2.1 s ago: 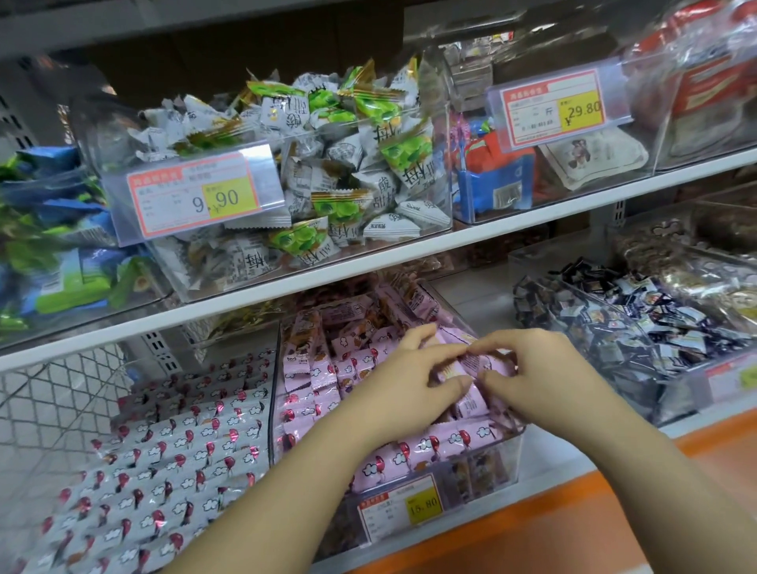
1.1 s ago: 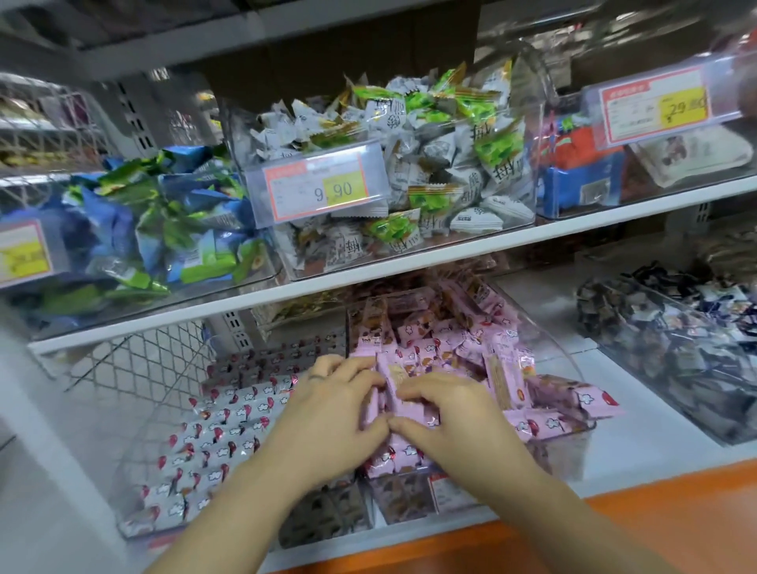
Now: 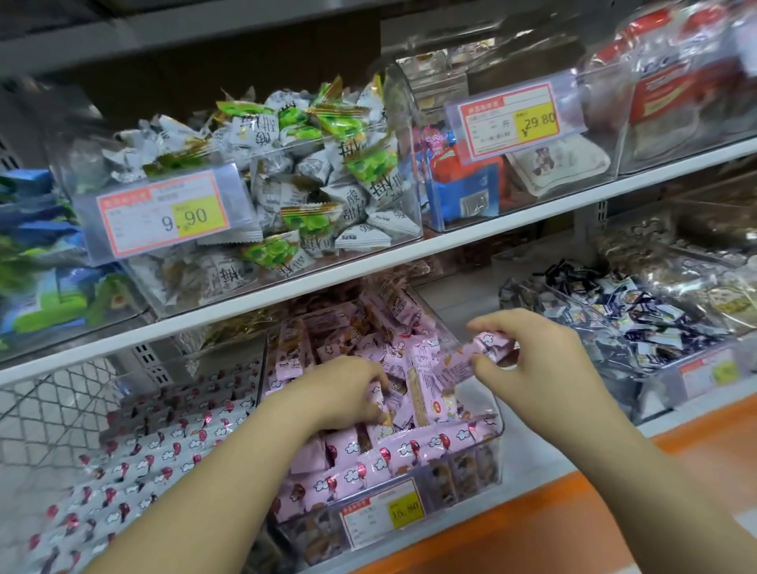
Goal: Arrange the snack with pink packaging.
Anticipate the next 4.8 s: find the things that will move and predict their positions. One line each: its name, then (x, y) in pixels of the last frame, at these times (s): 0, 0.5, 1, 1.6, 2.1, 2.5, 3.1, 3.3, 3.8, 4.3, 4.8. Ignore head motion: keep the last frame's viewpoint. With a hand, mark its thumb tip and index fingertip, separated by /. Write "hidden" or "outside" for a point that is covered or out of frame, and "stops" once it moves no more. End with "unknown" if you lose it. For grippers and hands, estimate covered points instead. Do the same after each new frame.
pink snack packet: (470, 359) (452, 362) (411, 358) (336, 447) stops
pink snack packet: hidden hidden hidden hidden (418, 373) (425, 362) (442, 313) (478, 304) (451, 320) (453, 322) (460, 314)
pink snack packet: hidden hidden hidden hidden hidden (444, 393) (444, 393) (444, 393) (439, 404) (428, 376) (410, 373)
left hand: (390, 414)/(390, 385) (373, 437)/(389, 426) (334, 387)/(349, 364) (333, 403)/(359, 382) (343, 399)/(363, 392) (433, 376)/(411, 355) (446, 318)/(434, 313) (449, 351)/(442, 331) (417, 401)/(465, 365) (406, 399)/(433, 389) (418, 371)/(413, 356)
right hand: (473, 350)/(463, 323) (455, 356)/(447, 324) (414, 356)/(408, 329) (334, 440)/(325, 420) (443, 357)/(425, 349) (461, 349)/(453, 344) (445, 342)/(448, 311) (481, 323)/(484, 303) (453, 338)/(455, 316) (455, 338)/(457, 318) (471, 321)/(472, 307)

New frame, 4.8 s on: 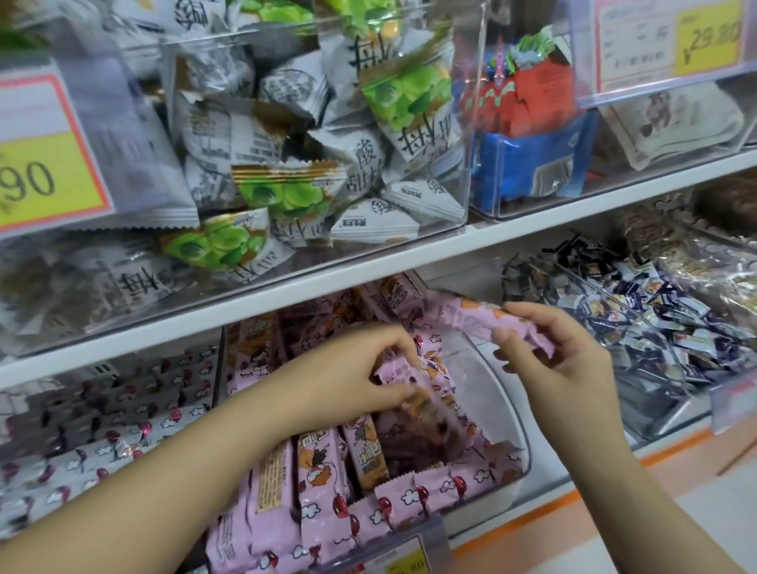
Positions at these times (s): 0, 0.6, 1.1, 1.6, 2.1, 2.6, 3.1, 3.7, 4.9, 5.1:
pink snack packet: (487, 322) (495, 314) (488, 306) (550, 335) (540, 335) (550, 331) (548, 331) (551, 332) (536, 337) (541, 354)
pink snack packet: (418, 396) (440, 328) (447, 335) (514, 328) (506, 330) (513, 324) (511, 323) (512, 323) (496, 335) (496, 343)
pink snack packet: hidden hidden hidden hidden (453, 440) (460, 412) (455, 389) (482, 425) stops
left hand: (426, 391)/(422, 372) (455, 309)/(441, 272) (425, 314)/(418, 277) (444, 416)/(487, 402) (442, 424)/(480, 409) (451, 417)/(469, 389) (475, 391)/(452, 367) (490, 389)/(462, 405) (498, 493)/(457, 426) (496, 500)/(454, 424)
right hand: (497, 328)/(504, 314) (459, 388)/(457, 318) (454, 371)/(466, 338) (512, 357)/(523, 330) (507, 356)/(515, 329) (514, 352)/(521, 328) (508, 350)/(521, 327) (509, 350)/(523, 327) (494, 364)/(509, 337) (489, 384)/(513, 347)

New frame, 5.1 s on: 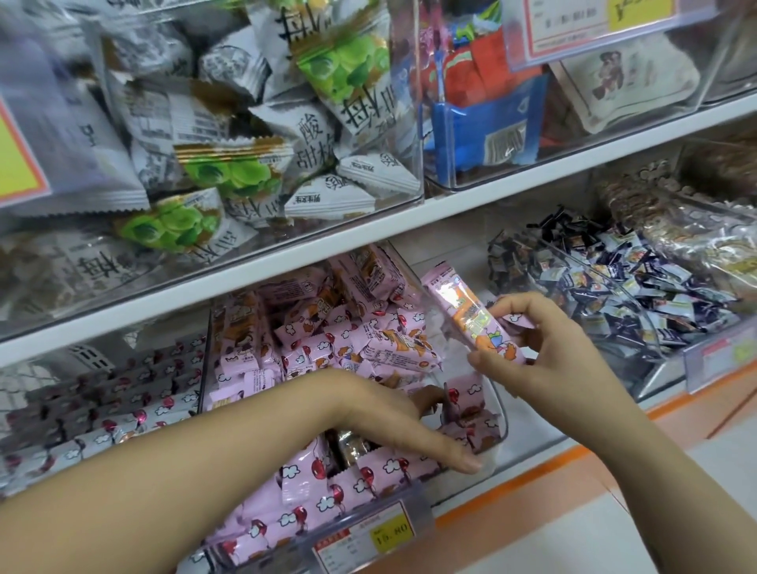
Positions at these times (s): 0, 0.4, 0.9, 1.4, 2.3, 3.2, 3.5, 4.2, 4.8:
pink snack packet: (513, 323) (511, 335) (508, 334) (510, 334) (509, 331) (518, 335) (527, 333) stops
pink snack packet: (464, 396) (464, 396) (441, 408) (467, 399) stops
pink snack packet: hidden hidden hidden (414, 412) (423, 337) (471, 368) (478, 365) (470, 364) (470, 364)
left hand: (474, 464)/(440, 397) (476, 458)/(428, 422) (450, 452)/(442, 372) (405, 383)/(440, 362) (393, 311)/(426, 289) (444, 397)/(457, 375) (472, 400)/(441, 390) (381, 390)/(402, 376) (375, 426)/(368, 399)
right hand: (466, 355)/(487, 318) (449, 382)/(484, 327) (443, 377)/(485, 327) (448, 372)/(487, 327) (451, 365)/(486, 327) (459, 363)/(487, 330) (464, 347)/(490, 325) stops

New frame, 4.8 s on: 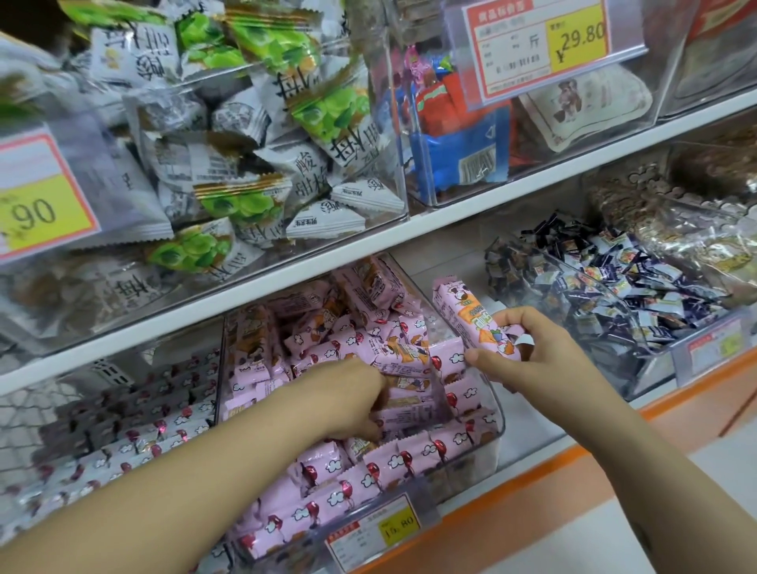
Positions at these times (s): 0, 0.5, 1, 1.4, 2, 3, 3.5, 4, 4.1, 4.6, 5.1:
pink snack packet: (516, 338) (514, 336) (516, 336) (516, 336) (515, 335) (516, 364) (519, 389) stops
pink snack packet: (474, 321) (474, 321) (476, 321) (474, 319) (474, 320) (507, 365) (509, 396) (516, 404) (517, 406) (530, 421) (530, 421)
pink snack packet: (406, 413) (404, 411) (405, 401) (401, 395) (394, 394) (376, 388) (389, 373) (430, 351) (444, 346) (485, 303) (485, 305)
pink snack packet: hidden hidden hidden hidden hidden hidden hidden hidden hidden (397, 351) (407, 366)
left hand: (380, 429)/(372, 403) (375, 411)/(369, 407) (392, 412)/(401, 387) (401, 382)/(416, 371) (384, 390)/(399, 392) (385, 378)/(388, 344) (386, 360)/(391, 328) (444, 356)/(441, 311) (441, 339)/(430, 295) (392, 349)/(397, 319) (401, 379)/(393, 352)
right hand: (463, 353)/(483, 332) (460, 352)/(483, 332) (464, 352)/(485, 331) (460, 350)/(484, 331) (460, 350)/(485, 331) (495, 373)/(521, 358) (506, 419)/(541, 392) (423, 366)/(421, 308) (438, 356)/(437, 318) (483, 319)/(496, 291) (485, 316)/(498, 289)

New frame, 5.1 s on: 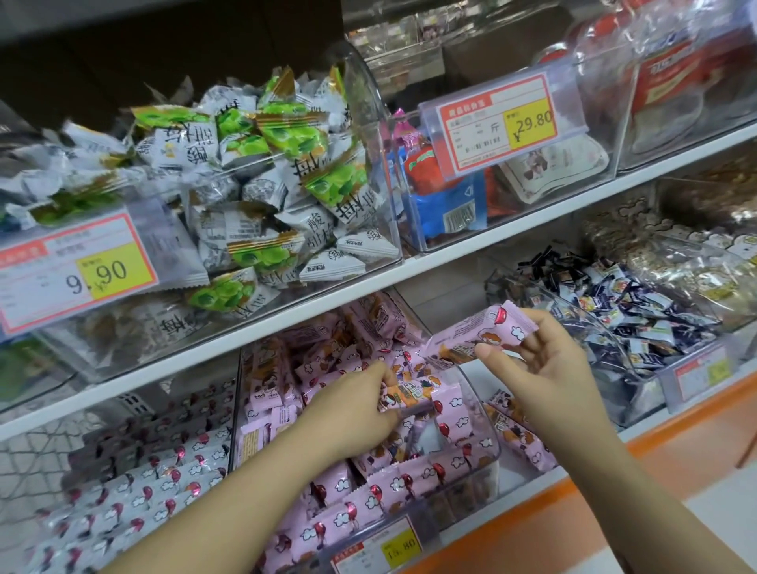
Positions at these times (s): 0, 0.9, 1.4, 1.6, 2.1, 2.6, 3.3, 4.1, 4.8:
pink snack packet: (477, 335) (438, 362) (435, 358) (434, 363) (436, 365) (434, 379) stops
pink snack packet: (409, 393) (395, 347) (407, 351) (409, 344) (425, 353) (422, 361) stops
pink snack packet: hidden (398, 433) (398, 433) (398, 433) (398, 433) (398, 433) (398, 433) (409, 412) (438, 436)
left hand: (403, 405)/(396, 380) (402, 379)/(387, 354) (413, 367)/(399, 362) (415, 365)/(401, 358) (410, 384)/(419, 351) (441, 367)/(415, 382) (423, 388)/(425, 365) (396, 370)/(390, 385) (416, 424)/(428, 394)
right hand: (476, 345)/(486, 321) (439, 365)/(420, 333) (431, 361)/(424, 332) (434, 363)/(428, 343) (441, 369)/(431, 351) (441, 362)/(438, 351) (457, 369)/(451, 361) (456, 371)/(449, 363) (448, 377)/(443, 364)

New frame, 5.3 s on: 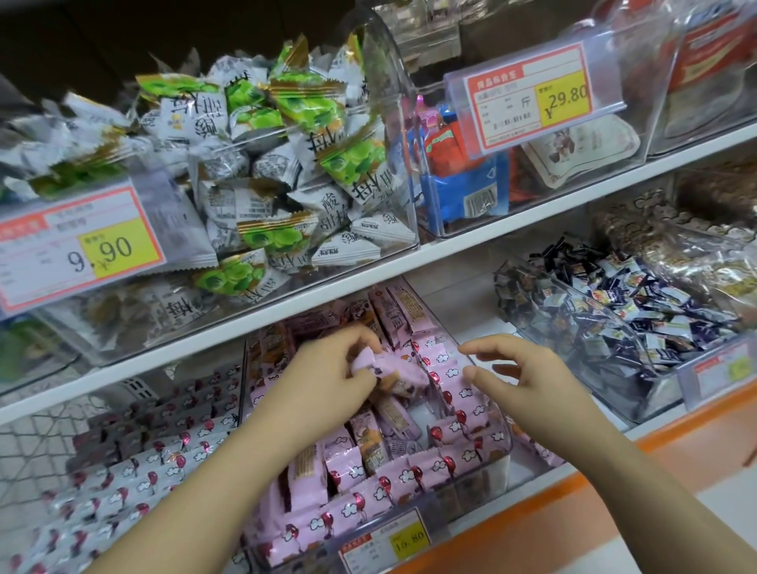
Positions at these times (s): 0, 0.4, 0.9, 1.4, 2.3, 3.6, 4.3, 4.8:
pink snack packet: hidden hidden (549, 419) (521, 404) (428, 336) (383, 336) (413, 357) (427, 356)
pink snack packet: (538, 447) (538, 447) (538, 447) (514, 411) (432, 370) (424, 369) (416, 369) (436, 372)
pink snack packet: (390, 370) (421, 358) (423, 382) (433, 407) stops
left hand: (370, 368)/(387, 358) (366, 376)/(377, 357) (440, 399)/(420, 372) (445, 400)/(432, 395) (411, 345)/(409, 329) (397, 349)/(370, 343) (426, 373)/(420, 355) (428, 381)/(408, 341)
right hand: (461, 365)/(456, 351) (443, 365)/(442, 331) (498, 364)/(489, 331) (510, 433)/(513, 386) (441, 376)/(463, 298) (421, 382)/(409, 353) (429, 363)/(410, 350) (465, 348)/(454, 367)

